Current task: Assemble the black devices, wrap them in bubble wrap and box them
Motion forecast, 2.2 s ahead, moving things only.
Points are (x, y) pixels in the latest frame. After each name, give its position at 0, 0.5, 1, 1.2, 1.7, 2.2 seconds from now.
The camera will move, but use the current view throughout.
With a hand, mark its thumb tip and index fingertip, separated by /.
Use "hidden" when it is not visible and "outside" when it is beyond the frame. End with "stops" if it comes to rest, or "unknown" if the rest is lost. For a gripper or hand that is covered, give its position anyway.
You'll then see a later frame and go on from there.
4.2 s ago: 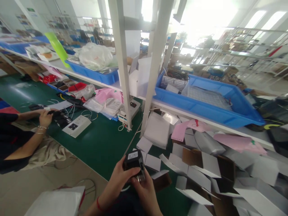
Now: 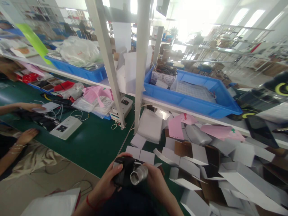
black device with metal valve: (129, 172) (127, 169) (131, 170) (128, 165) (131, 164) (138, 162)
left hand: (123, 161)/(128, 155) (126, 160)/(127, 157) (131, 160)/(132, 161) (126, 153)/(127, 160) (132, 154)/(132, 156) (140, 150)/(138, 158)
right hand: (143, 169)/(143, 179) (138, 169)/(140, 180) (143, 162)/(144, 166) (138, 170)/(138, 177) (143, 170)/(141, 178) (145, 169)/(144, 161)

